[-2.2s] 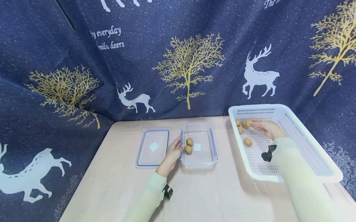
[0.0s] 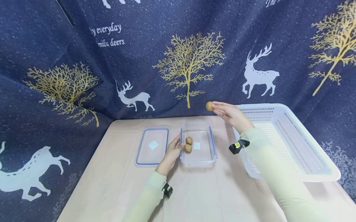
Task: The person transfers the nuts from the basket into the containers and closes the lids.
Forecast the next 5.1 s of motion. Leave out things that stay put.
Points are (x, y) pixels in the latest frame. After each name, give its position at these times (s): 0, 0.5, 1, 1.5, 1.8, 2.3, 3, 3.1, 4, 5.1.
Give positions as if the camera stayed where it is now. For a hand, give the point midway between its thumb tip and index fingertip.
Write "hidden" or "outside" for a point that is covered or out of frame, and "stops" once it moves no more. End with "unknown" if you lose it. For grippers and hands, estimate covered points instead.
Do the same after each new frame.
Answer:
brown walnut: hidden (198, 110) (192, 114) (189, 120) (188, 124) (188, 126) (188, 130) (188, 130) (186, 134) (186, 134)

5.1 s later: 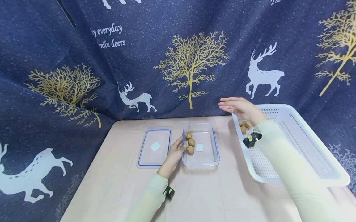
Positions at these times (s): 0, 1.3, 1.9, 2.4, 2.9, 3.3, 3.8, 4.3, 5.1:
brown walnut: (251, 142) (251, 142) (251, 142) (250, 143) (252, 140) (250, 134) (251, 127) (249, 121) (242, 109)
right hand: (222, 102) (252, 123) (253, 138) (253, 142) (254, 140) (254, 133) (254, 127) (254, 120) (246, 109)

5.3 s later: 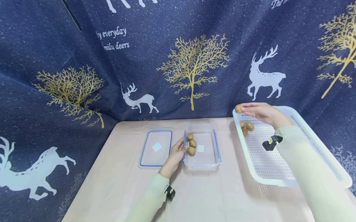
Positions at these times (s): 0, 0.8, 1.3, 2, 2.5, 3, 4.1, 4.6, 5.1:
brown walnut: (239, 109) (219, 110) (209, 112) (199, 119) (195, 124) (194, 127) (195, 132) (196, 131) (197, 139)
right hand: (242, 108) (222, 108) (212, 110) (201, 118) (197, 124) (196, 126) (195, 132) stops

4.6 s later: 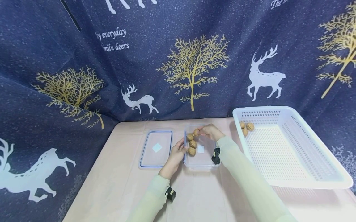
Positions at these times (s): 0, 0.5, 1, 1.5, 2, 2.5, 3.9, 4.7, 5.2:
brown walnut: (196, 132) (197, 140) stops
right hand: (196, 133) (196, 131) (196, 122) (209, 106) (230, 99) (244, 104) (252, 125) stops

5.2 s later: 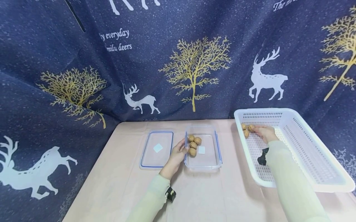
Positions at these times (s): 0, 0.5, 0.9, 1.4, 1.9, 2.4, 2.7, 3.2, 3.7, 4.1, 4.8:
brown walnut: (251, 128) (253, 127) (254, 124) (255, 118) (247, 113) (236, 110) (226, 111) (210, 118) (201, 123) (199, 128) (198, 132)
right hand: (253, 128) (254, 127) (255, 123) (256, 118) (250, 113) (239, 110) (229, 111) (213, 118) (205, 123) (201, 129) (200, 132)

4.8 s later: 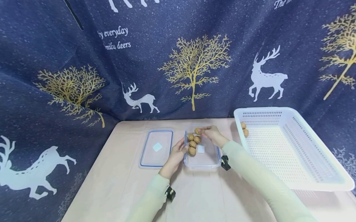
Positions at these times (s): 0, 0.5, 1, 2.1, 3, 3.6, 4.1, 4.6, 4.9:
right hand: (200, 131) (201, 131) (203, 127) (234, 100) (249, 112) (248, 126) (246, 132) stops

